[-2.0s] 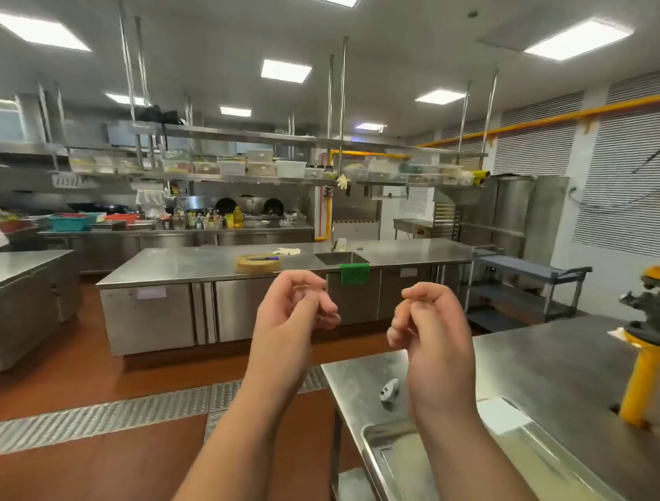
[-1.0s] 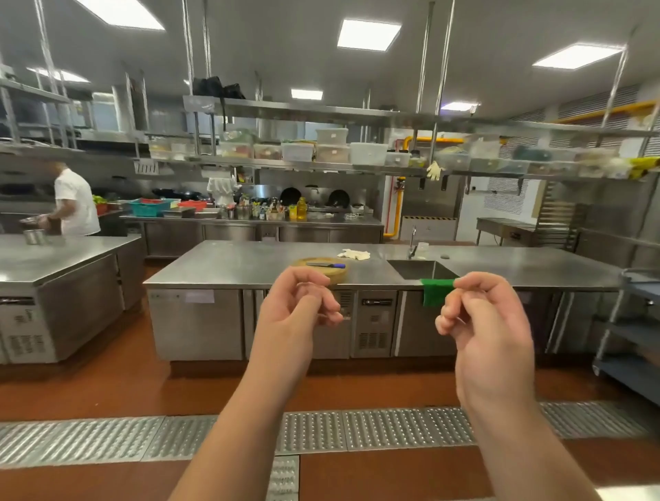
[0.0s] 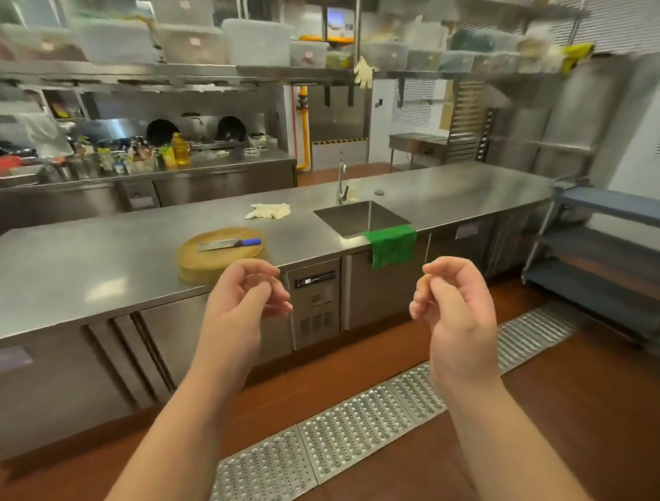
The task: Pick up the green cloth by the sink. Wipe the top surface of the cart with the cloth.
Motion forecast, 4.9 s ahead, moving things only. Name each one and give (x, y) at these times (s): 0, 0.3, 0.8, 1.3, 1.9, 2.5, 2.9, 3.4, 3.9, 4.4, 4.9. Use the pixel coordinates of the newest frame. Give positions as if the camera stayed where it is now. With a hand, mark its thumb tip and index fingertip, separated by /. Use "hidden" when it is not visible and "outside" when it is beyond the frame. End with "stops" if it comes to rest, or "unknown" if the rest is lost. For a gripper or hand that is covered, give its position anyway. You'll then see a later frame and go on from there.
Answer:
green cloth: (391, 245) (391, 245) (391, 245) (391, 245) (391, 245) (389, 244) (388, 245) (394, 226) (411, 213) (457, 203) (526, 219)
left hand: (263, 284)/(279, 276) (371, 236)/(380, 229) (385, 216)/(390, 211) (382, 208)/(386, 202) (385, 222)/(382, 220) (376, 235)/(369, 236) (377, 234)/(376, 236) (373, 209)/(372, 205) (391, 199)/(392, 199) (439, 181)/(437, 185) (517, 193)/(519, 198)
right hand: (433, 280)/(423, 272) (464, 241)/(457, 234) (442, 219)/(436, 209) (432, 207)/(427, 200) (430, 214)/(426, 211) (414, 228)/(413, 228) (410, 231)/(411, 232) (414, 203)/(411, 199) (430, 196)/(428, 198) (481, 191)/(480, 193) (550, 204)/(540, 208)

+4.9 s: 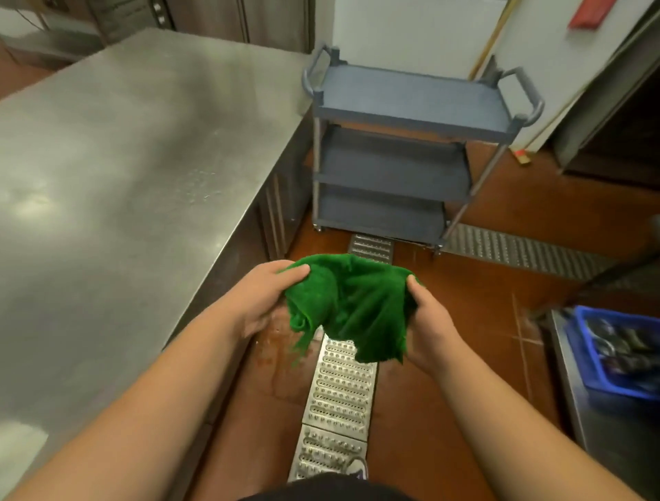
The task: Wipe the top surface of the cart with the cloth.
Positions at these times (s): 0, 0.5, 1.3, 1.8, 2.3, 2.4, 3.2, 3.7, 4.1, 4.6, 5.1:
green cloth: (351, 303) (406, 235) (412, 140) (449, 119) (409, 91) (400, 84) (415, 67) (367, 45) (348, 75) (358, 83) (378, 84)
left hand: (310, 272)/(317, 276) (409, 179)/(424, 208) (368, 105)/(378, 104) (397, 90)/(402, 85) (354, 72)/(358, 65) (348, 67)/(353, 61) (366, 60)/(371, 56) (334, 43)/(339, 41) (336, 62)/(335, 56) (344, 71)/(339, 67) (366, 73)/(364, 68)
right hand: (404, 279)/(379, 285) (430, 206)/(402, 214) (424, 119)/(413, 118) (462, 102)/(452, 97) (414, 75)/(407, 76) (404, 68)/(397, 71) (417, 60)/(415, 51) (366, 42)/(367, 33) (336, 65)/(338, 64) (347, 74)/(352, 66) (368, 75)/(374, 67)

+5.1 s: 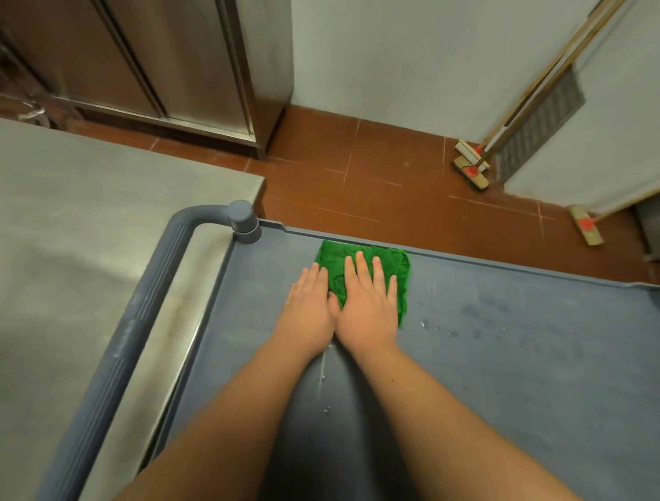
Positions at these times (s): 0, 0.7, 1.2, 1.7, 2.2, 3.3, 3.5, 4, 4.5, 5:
green cloth: (362, 281) (494, 301) (621, 326) outside (630, 352) (249, 304) (266, 318) (427, 343) outside outside
left hand: (325, 295)/(322, 262) (432, 304)/(435, 265) (534, 328)/(520, 292) (550, 338)/(537, 307) (490, 331)/(485, 298) (203, 318)/(211, 280) (220, 317)/(225, 284) (376, 351)/(379, 310) (570, 395)/(563, 350) (593, 405)/(585, 358)
right hand: (333, 294)/(350, 255) (477, 315)/(490, 280) (606, 335)/(617, 303) outside (600, 358)/(598, 330) (219, 352)/(227, 307) (231, 365)/(246, 322) (408, 395)/(419, 344) (641, 421)/(655, 377) outside

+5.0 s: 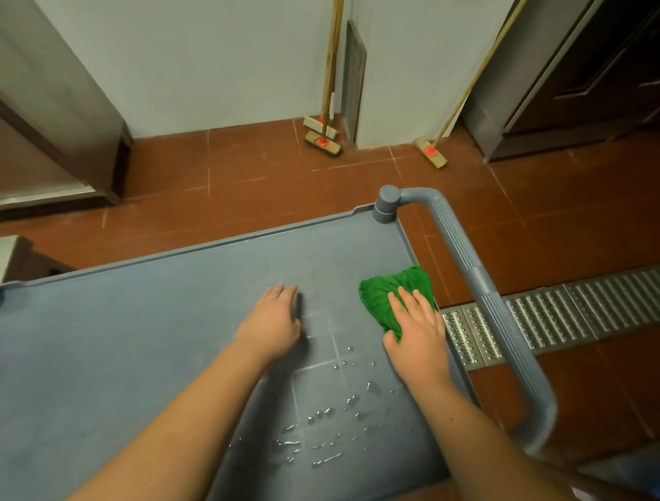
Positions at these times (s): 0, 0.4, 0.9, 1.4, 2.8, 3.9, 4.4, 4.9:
green cloth: (398, 297) (385, 301) (283, 331) (107, 376) (3, 453) (312, 367) (421, 350) (425, 370)
left hand: (291, 316)/(291, 281) (250, 331)/(252, 296) (156, 362)/(165, 327) outside outside (254, 409)/(270, 362) (326, 389)/(332, 347) (309, 390)/(332, 349)
right hand: (391, 333)/(392, 294) (366, 334)/(372, 293) (259, 375)/(270, 326) (73, 430)/(94, 373) outside (303, 416)/(306, 362) (409, 389)/(415, 343) (414, 408)/(417, 361)

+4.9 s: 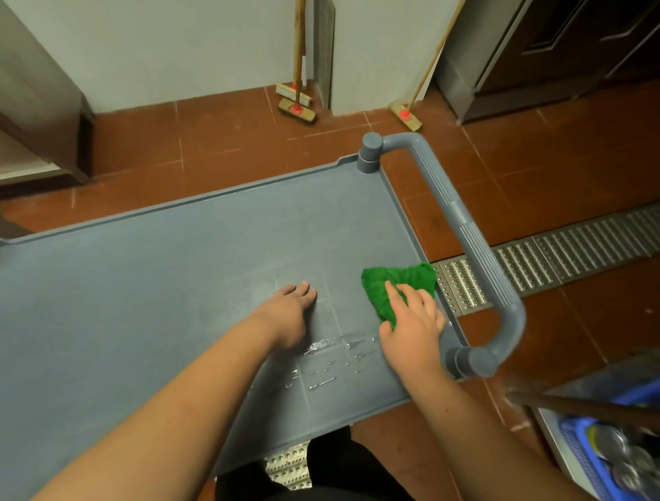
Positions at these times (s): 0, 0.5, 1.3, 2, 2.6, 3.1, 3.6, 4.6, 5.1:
green cloth: (398, 291) (338, 315) (13, 422) outside (8, 467) (184, 402) (352, 349) (399, 344) (338, 385)
left hand: (293, 316)/(313, 281) (214, 332)/(237, 295) outside outside outside (150, 445)/(143, 397) (320, 384)/(321, 338) (209, 388)/(245, 349) (179, 408)/(215, 361)
right hand: (390, 325)/(391, 284) (320, 353)/(326, 309) outside outside outside (182, 461)/(175, 403) (355, 406)/(347, 352) (384, 382)/(387, 331) (315, 413)/(317, 365)

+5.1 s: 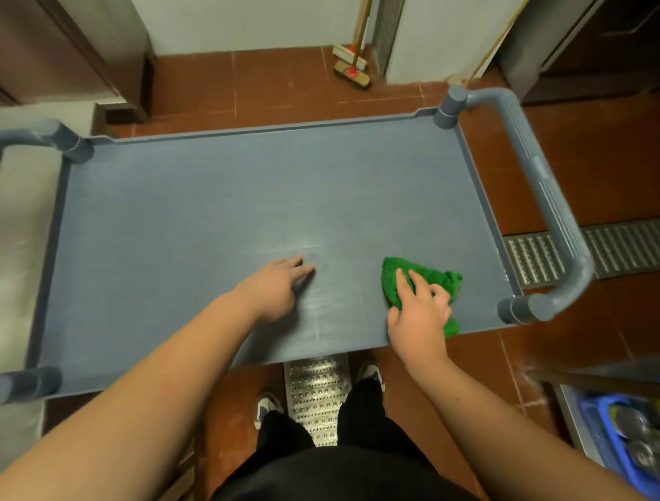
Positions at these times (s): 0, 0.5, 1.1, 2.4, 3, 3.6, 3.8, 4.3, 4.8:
green cloth: (421, 291) (259, 309) (84, 343) (466, 277) (497, 278) (497, 265) (496, 256) (483, 228) (480, 215)
left hand: (283, 287)/(310, 257) (122, 341)/(144, 301) (64, 388)/(51, 338) (482, 304)/(483, 253) (501, 307)/(514, 266) (514, 273)/(514, 259) (509, 262)/(509, 248) (495, 227)/(490, 217) (491, 214)/(483, 205)
right hand: (396, 312)/(402, 273) (240, 332)/(242, 293) (72, 388)/(73, 337) (519, 340)/(514, 321) (509, 304)/(526, 308) (506, 309)/(518, 303) (505, 306)/(520, 297) (502, 306)/(521, 294) (502, 309)/(520, 300)

